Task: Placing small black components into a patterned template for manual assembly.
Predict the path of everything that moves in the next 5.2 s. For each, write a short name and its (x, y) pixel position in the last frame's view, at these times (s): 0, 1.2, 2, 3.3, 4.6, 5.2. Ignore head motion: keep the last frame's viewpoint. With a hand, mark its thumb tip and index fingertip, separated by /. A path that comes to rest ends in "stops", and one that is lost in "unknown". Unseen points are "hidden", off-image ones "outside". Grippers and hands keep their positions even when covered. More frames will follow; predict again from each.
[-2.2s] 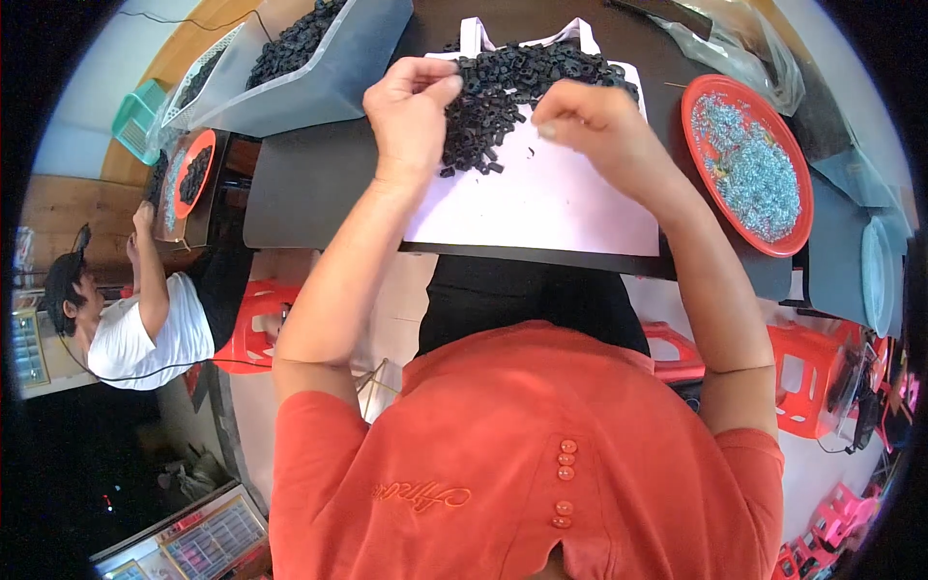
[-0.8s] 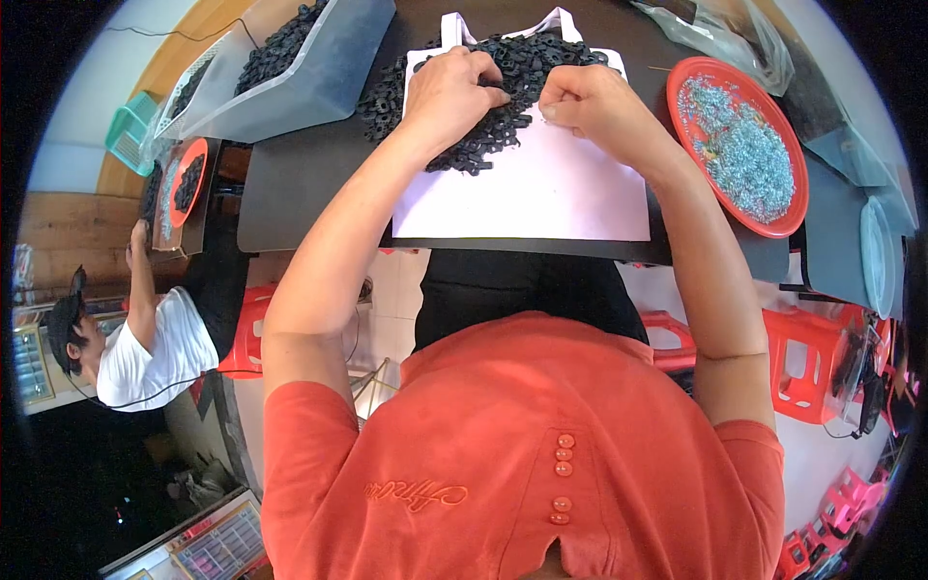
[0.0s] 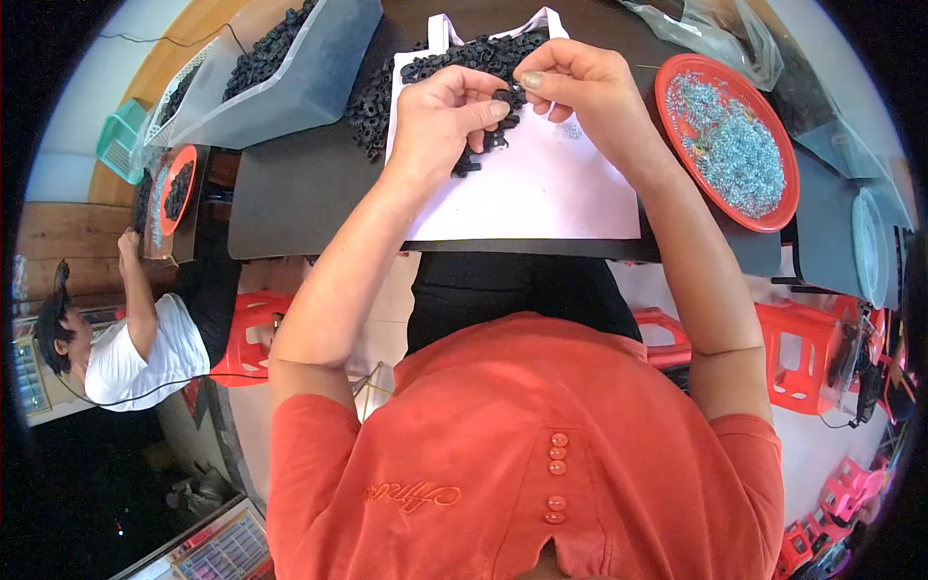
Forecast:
small black plastic clip: (505, 97) (421, 124) (489, 95) (506, 99) stops
left hand: (505, 102)/(502, 93) (414, 126)/(421, 116) (486, 95)/(490, 92) (507, 105)/(504, 102) (502, 114)/(499, 108) (501, 110)/(498, 105)
right hand: (529, 80)/(525, 85) (498, 171)/(499, 163) (508, 102)/(512, 97) (522, 93)/(514, 94) (515, 101)/(515, 100) (515, 98)/(509, 96)

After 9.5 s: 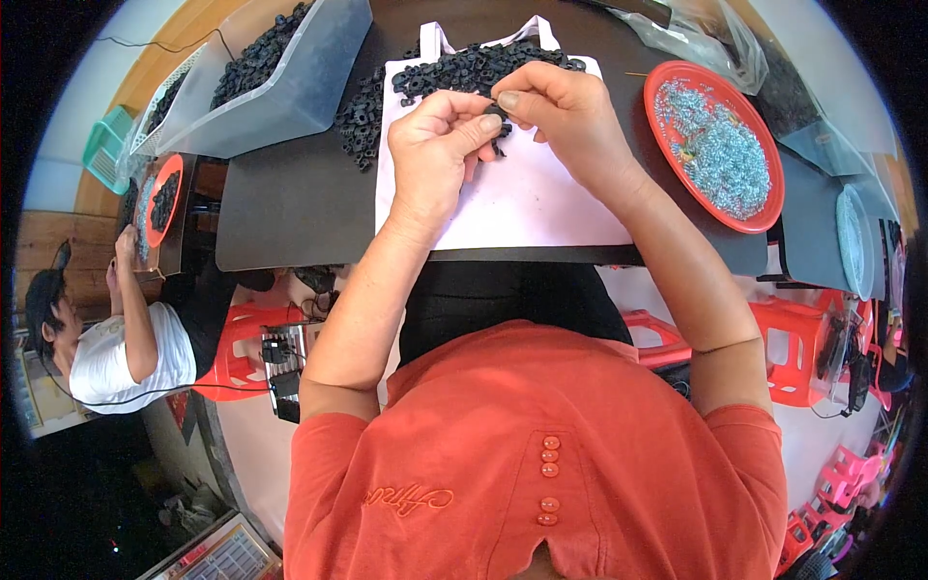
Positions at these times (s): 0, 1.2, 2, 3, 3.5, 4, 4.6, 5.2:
small black plastic clip: (493, 112) (498, 110) (500, 111) (500, 112) (501, 112) (493, 112) (475, 117) (463, 91)
left hand: (496, 118)/(492, 109) (499, 124)/(493, 118) (499, 125)/(497, 120) (503, 129)/(496, 128) (500, 125)/(493, 122) (500, 126)/(490, 125) (495, 125)/(492, 121) (465, 95)/(469, 90)
right hand: (507, 99)/(502, 101) (513, 103)/(507, 101) (513, 109)/(512, 104) (513, 109)/(503, 104) (519, 105)/(513, 102) (508, 109)/(496, 107) (490, 119)/(489, 102) (509, 99)/(512, 89)

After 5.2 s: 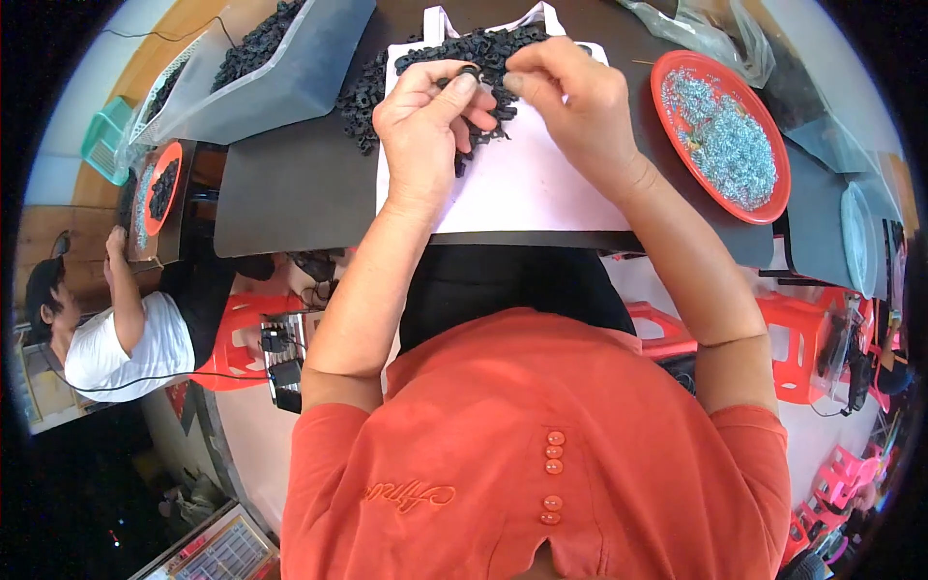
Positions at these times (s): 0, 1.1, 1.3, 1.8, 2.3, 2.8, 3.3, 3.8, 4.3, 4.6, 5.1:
small black plastic clip: (468, 74) (462, 34) (460, 34) (466, 34) (457, 40) (461, 41) (471, 40) (468, 43) (476, 42) (497, 49) (516, 56)
left hand: (470, 78)/(475, 73) (441, 29)/(477, 29) (439, 31)/(473, 33) (445, 32)/(480, 28) (437, 38)/(469, 32) (445, 39)/(473, 37) (450, 37)/(483, 38) (451, 40)/(486, 42) (458, 41)/(490, 42) (491, 52)/(494, 48) (509, 64)/(510, 56)
right hand: (515, 82)/(518, 72) (490, 72)/(489, 59) (506, 67)/(492, 44) (501, 78)/(501, 68) (507, 87)/(496, 74) (512, 88)/(500, 78) (507, 100)/(498, 88) (486, 120)/(474, 102) (484, 113)/(480, 104) (529, 50)/(532, 46) (536, 45)/(529, 47)

